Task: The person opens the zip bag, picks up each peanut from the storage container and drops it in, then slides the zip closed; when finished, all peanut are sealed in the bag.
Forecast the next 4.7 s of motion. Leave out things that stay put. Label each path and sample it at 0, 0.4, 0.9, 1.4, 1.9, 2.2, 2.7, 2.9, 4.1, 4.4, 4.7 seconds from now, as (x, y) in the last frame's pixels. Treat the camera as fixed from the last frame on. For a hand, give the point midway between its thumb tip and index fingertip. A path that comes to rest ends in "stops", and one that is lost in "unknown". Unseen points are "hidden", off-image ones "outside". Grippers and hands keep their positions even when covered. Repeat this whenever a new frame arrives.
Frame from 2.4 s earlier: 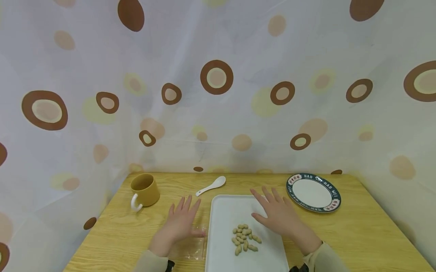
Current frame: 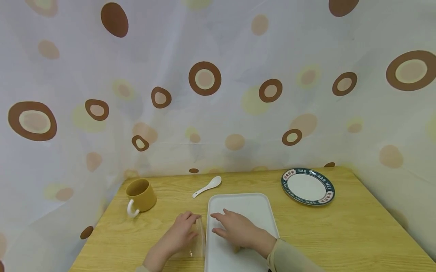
clear plastic zip bag: (186, 240) (191, 237) (196, 233) (201, 232) (202, 233) (203, 231) (202, 231) (203, 231) (199, 227) stops
left hand: (206, 222) (209, 215) (211, 211) (206, 206) (215, 217) (216, 216) (215, 217) (215, 218) (197, 211) (202, 206) (203, 202)
right hand: (217, 221) (217, 220) (212, 220) (216, 218) (216, 212) (216, 212) (214, 213) (214, 214) (223, 219) stops

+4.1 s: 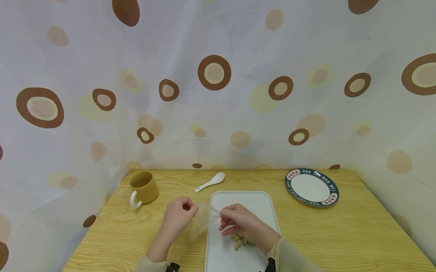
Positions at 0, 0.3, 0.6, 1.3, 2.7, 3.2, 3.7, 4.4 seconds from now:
left hand: (200, 206) (206, 202) (207, 198) (220, 213) stops
right hand: (226, 215) (226, 218) (226, 218) (225, 217) (243, 212) (255, 220) stops

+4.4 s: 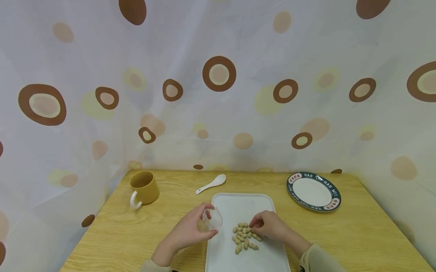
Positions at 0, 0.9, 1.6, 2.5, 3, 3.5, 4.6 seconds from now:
peanut in shell: (248, 230) (252, 222) (229, 209) hidden hidden hidden hidden
right hand: (255, 226) (258, 218) (236, 206) (232, 208) (248, 214) (256, 223) (258, 225)

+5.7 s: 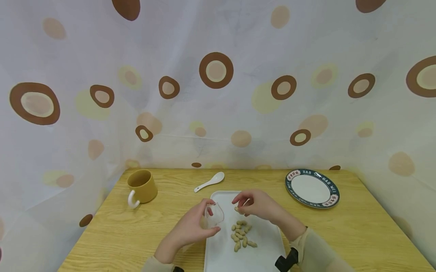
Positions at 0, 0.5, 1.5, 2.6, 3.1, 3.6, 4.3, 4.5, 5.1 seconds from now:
peanut in shell: (238, 209) (225, 208) hidden hidden hidden hidden hidden hidden hidden
peanut in shell: (241, 222) (241, 222) (241, 222) (241, 222) (242, 223) (240, 223) (236, 209) (232, 206) (220, 210)
right hand: (239, 204) (228, 202) (238, 205) (249, 218) (249, 221) (248, 221) (243, 208) (238, 206) (228, 209)

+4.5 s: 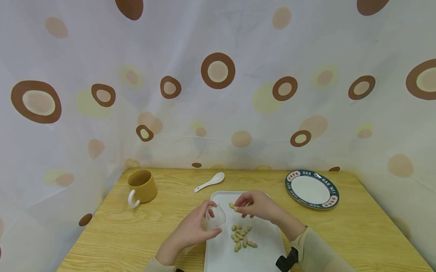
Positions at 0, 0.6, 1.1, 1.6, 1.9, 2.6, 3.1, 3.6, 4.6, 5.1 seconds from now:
peanut in shell: (233, 206) (221, 210) (217, 220) hidden hidden hidden hidden hidden hidden hidden
peanut in shell: (248, 229) (248, 229) (248, 229) (248, 229) (248, 229) (248, 229) (248, 229) (247, 227) (227, 207) hidden
right hand: (239, 206) (229, 209) (227, 211) (237, 211) (245, 214) (251, 223) (253, 226) (253, 223) (233, 205) (229, 209)

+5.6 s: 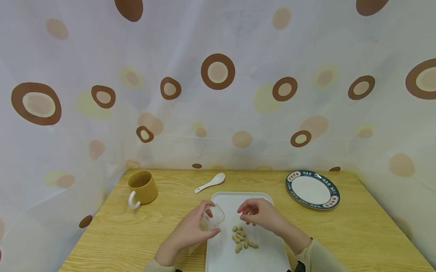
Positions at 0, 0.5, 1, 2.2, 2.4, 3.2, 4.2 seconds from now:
peanut in shell: (253, 245) (253, 245) (253, 245) (252, 245) (253, 244) (233, 209) hidden
right hand: (243, 212) (250, 221) (255, 230) (254, 238) (254, 238) (236, 207) (232, 206)

